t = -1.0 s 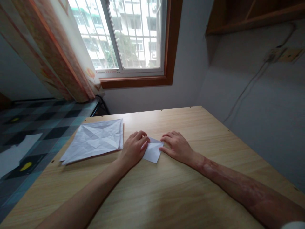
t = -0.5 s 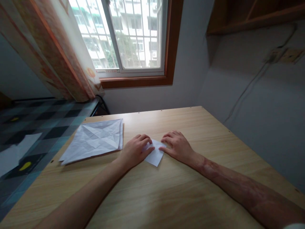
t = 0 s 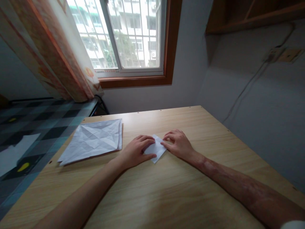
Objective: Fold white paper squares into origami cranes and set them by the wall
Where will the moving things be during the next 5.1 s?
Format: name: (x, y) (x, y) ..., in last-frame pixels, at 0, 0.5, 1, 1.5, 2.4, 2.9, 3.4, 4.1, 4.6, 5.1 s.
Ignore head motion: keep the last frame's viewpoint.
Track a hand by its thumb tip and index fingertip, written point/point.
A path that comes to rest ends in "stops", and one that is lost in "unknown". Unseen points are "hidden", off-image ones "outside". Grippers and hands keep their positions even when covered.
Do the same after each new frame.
small folded white origami paper: (155, 149) (159, 146) (158, 147) (157, 147) (153, 143) (154, 144) (152, 145) (152, 143) (154, 142) (153, 145)
left hand: (155, 156)/(157, 144) (150, 147)/(152, 147) (150, 149)/(154, 148) (156, 158)/(155, 147) (154, 149)/(154, 148) (152, 149)/(154, 149) (150, 142)/(149, 145) (146, 139)/(148, 139) (150, 144)/(150, 135) (148, 143)/(148, 141)
right hand: (162, 143)/(164, 143) (166, 138)/(169, 144) (167, 150)/(158, 151) (168, 157)/(154, 150) (162, 150)/(160, 149) (162, 149)/(158, 137) (159, 159)/(153, 151) (163, 151)/(157, 151) (166, 138)/(163, 136) (164, 140)/(161, 142)

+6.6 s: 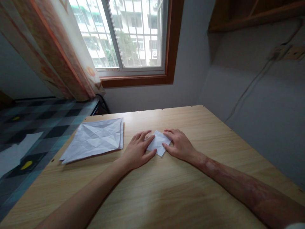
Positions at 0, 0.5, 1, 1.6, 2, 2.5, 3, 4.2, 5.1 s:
small folded white origami paper: (159, 142) (159, 143) (159, 143) (160, 144) (159, 145) (153, 142) (153, 141) (153, 145) (155, 145)
left hand: (155, 150)/(156, 137) (155, 150)/(157, 137) (155, 151)/(157, 137) (157, 153)/(158, 140) (150, 145)/(154, 144) (149, 145)/(152, 146) (154, 145)/(153, 146) (145, 140)/(147, 139) (150, 142)/(148, 145)
right hand: (164, 144)/(162, 135) (164, 142)/(162, 135) (166, 140)/(165, 139) (166, 134)/(168, 142) (164, 144)/(165, 150) (158, 158)/(153, 149) (160, 147)/(158, 147) (163, 145)/(155, 139) (161, 150)/(162, 151)

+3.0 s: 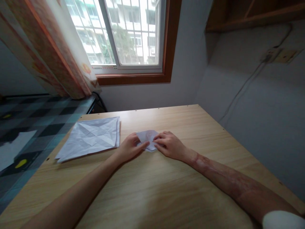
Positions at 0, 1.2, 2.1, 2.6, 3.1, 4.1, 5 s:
small folded white origami paper: (149, 140) (149, 144) (151, 144) (151, 142) (152, 140) (153, 142) (156, 142)
left hand: (149, 143)/(149, 144) (141, 139)/(143, 138) (146, 141)/(144, 143) (141, 139)/(142, 140) (140, 138)/(140, 139) (148, 145)/(148, 146) (151, 151)/(156, 149)
right hand: (155, 145)/(153, 145) (159, 144)/(150, 138) (157, 148)/(157, 149) (162, 143)/(162, 145) (163, 142)/(162, 144) (159, 145)/(155, 144) (160, 142)/(155, 135)

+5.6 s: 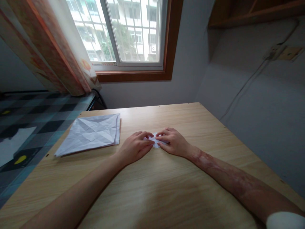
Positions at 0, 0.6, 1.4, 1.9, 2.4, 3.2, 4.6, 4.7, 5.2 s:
left hand: (151, 146)/(156, 145) (152, 145)/(157, 143) (150, 143)/(156, 141) (151, 144)/(154, 143) (150, 143)/(152, 143) (151, 141)/(151, 137) (151, 138)/(149, 138) (151, 137)/(150, 137) (155, 139)/(153, 139)
right hand: (159, 143)/(154, 141) (158, 142)/(157, 144) (159, 140)/(159, 141) (161, 142)/(160, 143) (159, 142)/(159, 142) (158, 140)/(158, 140) (160, 137)/(159, 138) (160, 136)/(158, 140) (159, 137)/(159, 142)

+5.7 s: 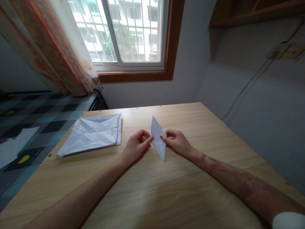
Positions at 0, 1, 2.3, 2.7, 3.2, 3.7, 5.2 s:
left hand: (155, 138)/(151, 140) (158, 139)/(155, 140) (159, 139)/(155, 137) (159, 138)/(157, 140) (159, 138)/(157, 142) (158, 138)/(159, 141) (155, 135)/(154, 132)
right hand: (161, 137)/(162, 141) (160, 139)/(164, 143) (158, 138)/(162, 143) (158, 139)/(162, 137) (158, 143)/(161, 143) (160, 143)/(158, 145) (161, 145)/(157, 137)

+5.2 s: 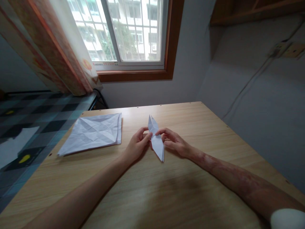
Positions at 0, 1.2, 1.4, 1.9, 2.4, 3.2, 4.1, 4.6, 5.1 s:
left hand: (155, 134)/(154, 131) (159, 139)/(158, 135) (156, 136)/(151, 124) (159, 141)/(159, 134) (156, 136)/(155, 137) (158, 139)/(158, 135) (161, 142)/(157, 141) (154, 135)/(154, 136) (155, 136)/(155, 135)
right hand: (161, 144)/(157, 136) (160, 137)/(162, 131) (159, 141)/(160, 126) (159, 139)/(159, 135) (158, 141)/(164, 144) (157, 143)/(159, 143) (159, 141)/(164, 140) (158, 150)/(157, 132) (158, 148)/(156, 137)

